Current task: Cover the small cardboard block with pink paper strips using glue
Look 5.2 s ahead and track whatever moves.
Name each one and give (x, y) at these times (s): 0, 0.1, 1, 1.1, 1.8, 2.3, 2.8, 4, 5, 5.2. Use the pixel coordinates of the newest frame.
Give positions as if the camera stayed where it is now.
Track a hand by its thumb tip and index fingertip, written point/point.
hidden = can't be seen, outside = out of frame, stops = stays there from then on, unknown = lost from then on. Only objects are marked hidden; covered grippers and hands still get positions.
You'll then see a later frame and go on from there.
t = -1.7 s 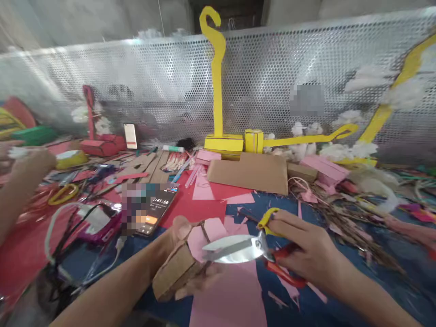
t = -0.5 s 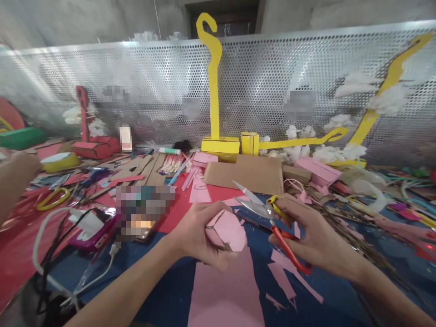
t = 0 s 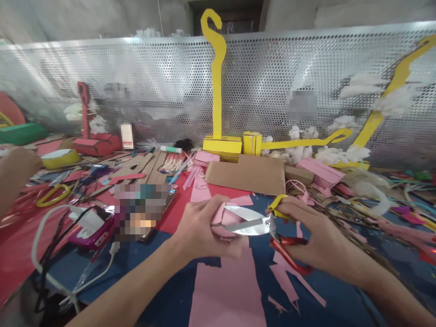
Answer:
small cardboard block with pink paper: (223, 223) (220, 212) (223, 201) (224, 201) (224, 208) (230, 256) (232, 260) (227, 240) stops
scissors with red and yellow handles: (270, 224) (267, 218) (253, 220) (253, 220) (271, 204) (264, 234) (266, 237) (270, 230) (265, 234) (264, 232)
left hand: (232, 234)/(231, 209) (226, 220)/(224, 199) (226, 212)/(217, 199) (226, 213)/(218, 196) (229, 216)/(223, 200) (228, 293)/(244, 245) (230, 290)/(248, 250) (235, 272)/(237, 225) (230, 266)/(240, 226) (226, 259)/(238, 223)
right hand: (282, 234)/(273, 219) (279, 231)/(271, 213) (266, 238)/(268, 233) (266, 239)/(271, 238) (267, 232)/(271, 210) (275, 256)/(269, 243) (277, 261)/(264, 232) (271, 255)/(275, 239) (268, 251)/(266, 238) (268, 249)/(267, 238)

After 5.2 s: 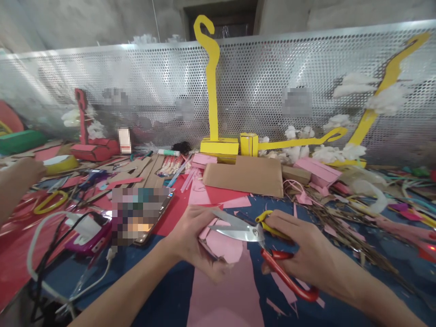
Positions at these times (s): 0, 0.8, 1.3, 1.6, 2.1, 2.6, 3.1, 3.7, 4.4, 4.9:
small cardboard block with pink paper: (221, 243) (223, 240) (223, 239) (222, 235) (224, 209) (232, 214) (237, 220) (238, 221) (245, 232) (245, 232)
scissors with red and yellow handles: (259, 233) (260, 230) (261, 229) (266, 217) (270, 207) (267, 212) stops
left hand: (222, 261)/(233, 225) (224, 259)/(227, 226) (224, 259)/(231, 225) (224, 256)/(230, 224) (229, 216)/(226, 193) (235, 226)/(231, 200) (245, 242)/(243, 207) (245, 243)/(243, 206) (242, 244)/(249, 215) (243, 243)/(249, 216)
right hand: (266, 250)/(264, 239) (272, 239)/(272, 237) (273, 237)/(275, 239) (265, 229)/(273, 222) (277, 216)/(276, 211) (275, 211)/(268, 198) (265, 229)/(256, 225) (279, 226)/(278, 235) (264, 220)/(267, 239) (258, 227)/(264, 237)

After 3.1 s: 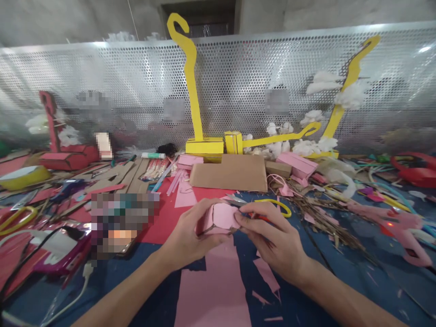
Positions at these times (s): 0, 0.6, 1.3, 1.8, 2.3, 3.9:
small cardboard block with pink paper: (219, 219) (220, 219) (227, 229) (227, 229) (214, 211) (183, 192)
left hand: (227, 239)/(225, 205) (227, 240)/(224, 204) (225, 241)/(230, 213) (226, 240)/(230, 213) (220, 220)/(213, 194) (182, 182)/(184, 179)
right hand: (246, 224)/(236, 221) (257, 221)/(256, 229) (244, 216)/(248, 234) (239, 223)/(245, 233) (254, 207)/(249, 218) outside/(199, 310)

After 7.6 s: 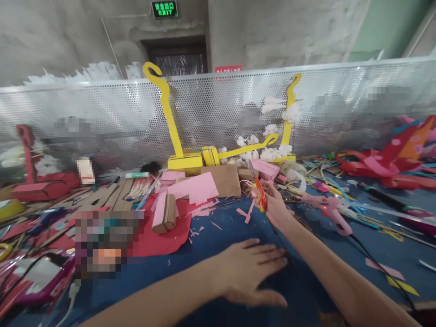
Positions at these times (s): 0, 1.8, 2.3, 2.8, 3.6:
scissors with red and yellow handles: (257, 184) (239, 191) (218, 199) (218, 202) (221, 196)
left hand: (273, 272)/(274, 239) (239, 298)/(243, 266) (228, 216)/(229, 221) (211, 206)/(211, 215) (201, 200)/(201, 209)
right hand: (253, 189)/(258, 185) (241, 203)/(246, 193) (227, 210)/(230, 202) (223, 220)/(221, 203) (237, 206)/(233, 201)

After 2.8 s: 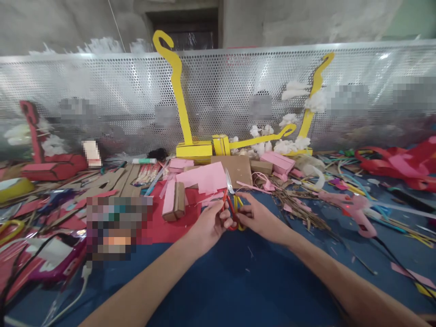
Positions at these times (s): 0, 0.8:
left hand: (225, 198)/(225, 207) (216, 191)/(214, 201)
right hand: (237, 213)/(234, 196) (252, 200)/(247, 194)

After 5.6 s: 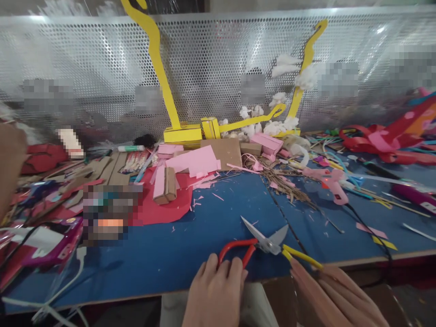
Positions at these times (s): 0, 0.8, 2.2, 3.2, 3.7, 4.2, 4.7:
scissors with red and yellow handles: (268, 245) (275, 229) (283, 237) (215, 185) (198, 160) (204, 164) (209, 169)
thin metal craft blade: hidden hidden hidden hidden (237, 168) (265, 202) (264, 203)
left hand: (235, 269)/(238, 272) (245, 242)/(240, 247) (252, 246)/(246, 252) (177, 170)/(174, 182) (171, 159)/(164, 171) unknown

